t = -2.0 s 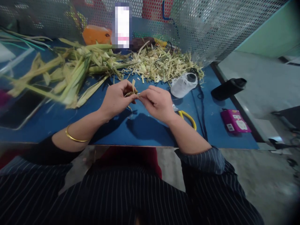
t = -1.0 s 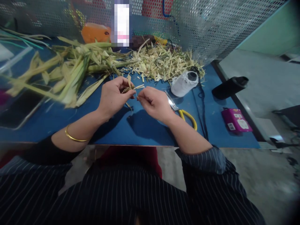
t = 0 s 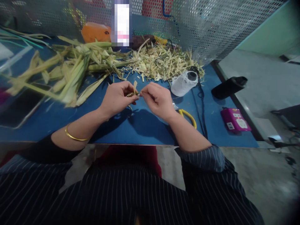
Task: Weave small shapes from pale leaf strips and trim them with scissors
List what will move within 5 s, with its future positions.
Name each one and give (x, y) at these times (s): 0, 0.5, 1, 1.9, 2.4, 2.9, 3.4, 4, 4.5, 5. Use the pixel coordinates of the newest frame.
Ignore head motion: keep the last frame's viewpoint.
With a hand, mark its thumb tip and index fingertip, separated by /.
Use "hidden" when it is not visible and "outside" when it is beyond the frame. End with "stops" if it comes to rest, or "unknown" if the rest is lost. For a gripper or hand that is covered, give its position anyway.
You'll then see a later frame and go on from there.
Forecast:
small woven leaf shape: (133, 93) (136, 92) (136, 96) (129, 89) (136, 93) (138, 97) (132, 87) (136, 96) (130, 88) (138, 97)
left hand: (141, 99)/(136, 96) (146, 97)/(138, 92) (145, 103)/(138, 100) (137, 93)/(134, 90) (142, 96)/(140, 94) (142, 104)/(140, 101) (138, 91)/(135, 89) (140, 103)/(138, 101) (137, 93)/(133, 91) (143, 102)/(141, 101)
right hand: (143, 94)/(143, 100) (139, 95)/(143, 100) (144, 93)/(143, 99) (140, 97)/(139, 101) (141, 94)/(144, 98) (142, 92)/(145, 95) (140, 93)/(142, 100) (143, 92)/(144, 97) (140, 95)/(140, 100) (143, 91)/(146, 93)

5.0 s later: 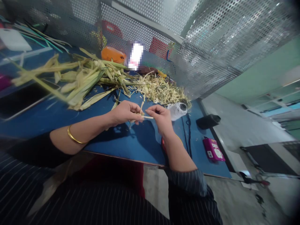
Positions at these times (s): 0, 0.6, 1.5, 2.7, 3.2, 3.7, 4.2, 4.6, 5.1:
left hand: (145, 120)/(143, 118) (140, 115)/(138, 114) (140, 116)/(138, 115) (141, 120)/(139, 119) (145, 112)/(140, 112) (141, 117)/(139, 116) (145, 117)/(142, 116) (146, 112)/(140, 111) (148, 115)/(144, 115)
right hand: (146, 110)/(147, 112) (144, 112)/(144, 115) (143, 114)/(142, 117) (145, 114)/(144, 117) (143, 113)/(143, 115) (144, 112)/(143, 116) (145, 115)/(146, 117) (145, 111)/(145, 114) (145, 111)/(146, 114)

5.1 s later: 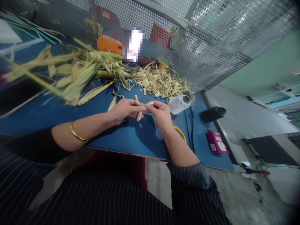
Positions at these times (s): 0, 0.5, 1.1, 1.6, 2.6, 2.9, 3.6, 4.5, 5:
small woven leaf shape: (141, 108) (142, 106) (140, 103) (139, 101) (140, 104) (140, 104) (141, 105) (142, 108) (142, 110)
scissors with red and yellow handles: (175, 129) (175, 129) (170, 125) (173, 122) (159, 121) (158, 121) (167, 121) (167, 124) (168, 125)
left hand: (149, 109)/(144, 109) (146, 107)/(142, 107) (144, 103)/(141, 104) (143, 101)/(141, 102) (144, 104)/(141, 104) (143, 104)/(141, 104) (144, 104)/(143, 105) (143, 110)/(141, 109) (142, 112)/(141, 105)
right hand: (145, 104)/(147, 108) (149, 99)/(149, 100) (174, 139)/(175, 127) (169, 135)/(171, 121) (155, 129)/(154, 118) (154, 129)/(154, 119) (160, 132)/(164, 118) (166, 134)/(165, 122) (167, 135)/(166, 124)

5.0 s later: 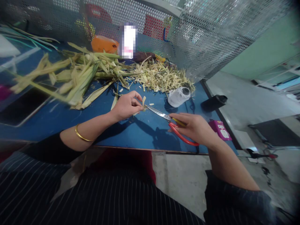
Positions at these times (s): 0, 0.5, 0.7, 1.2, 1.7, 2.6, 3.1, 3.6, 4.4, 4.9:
scissors with red and yellow handles: (170, 119) (171, 118) (167, 119) (163, 118) (170, 118) (159, 122) (162, 123) (164, 121) (160, 122) (160, 122)
left hand: (143, 109)/(141, 103) (145, 107)/(145, 108) (145, 106)/(145, 108) (143, 109)/(145, 110) (144, 103)/(143, 102) (144, 102)/(141, 100) (144, 102)/(142, 100) (142, 100)/(142, 98) (148, 107)/(148, 104) (147, 109)/(147, 110)
right hand: (170, 128)/(167, 118) (169, 129)/(169, 114) (164, 129)/(164, 117) (161, 126)/(160, 117) (166, 128)/(167, 116) (155, 131)/(158, 119) (158, 130)/(159, 121) (160, 127)/(165, 117) (146, 103)/(147, 104) (148, 97)/(152, 104)

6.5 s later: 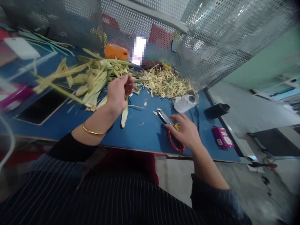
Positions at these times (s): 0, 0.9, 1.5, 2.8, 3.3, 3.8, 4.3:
scissors with red and yellow handles: (171, 125) (177, 123) stops
pale tapered leaf strip: (125, 113) (125, 113) (163, 92) (145, 91) stops
left hand: (127, 76)/(131, 77) (124, 106)/(123, 107) (137, 91)/(136, 91) (150, 95)/(150, 100) (149, 93)/(147, 101) (149, 93)/(146, 101) (149, 95)/(149, 99)
right hand: (166, 125)/(168, 119) (134, 115)/(138, 117) (164, 94)/(162, 96) (150, 97)/(151, 101) (149, 98)/(149, 101) (148, 98)/(149, 101) (150, 97)/(152, 101)

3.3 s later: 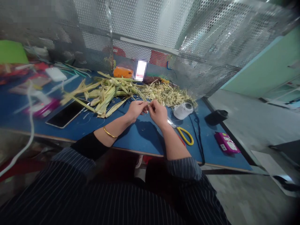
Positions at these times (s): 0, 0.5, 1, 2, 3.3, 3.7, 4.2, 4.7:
pale tapered leaf strip: (144, 99) (144, 99) (146, 99) (146, 104) (137, 100) (139, 101) (149, 106) (145, 107)
left hand: (149, 102)/(147, 108) (149, 102)/(147, 108) (149, 103)/(150, 106) (148, 100)/(146, 105) (142, 98)/(139, 102) (142, 98)/(140, 102) (150, 108)/(152, 104) (146, 106)/(145, 110)
right hand: (149, 105)/(150, 108) (149, 105)/(150, 108) (150, 105)/(152, 108) (146, 105)/(149, 110) (146, 108)/(147, 117) (153, 103)/(150, 110) (153, 109)/(152, 111) (178, 132)/(181, 127)

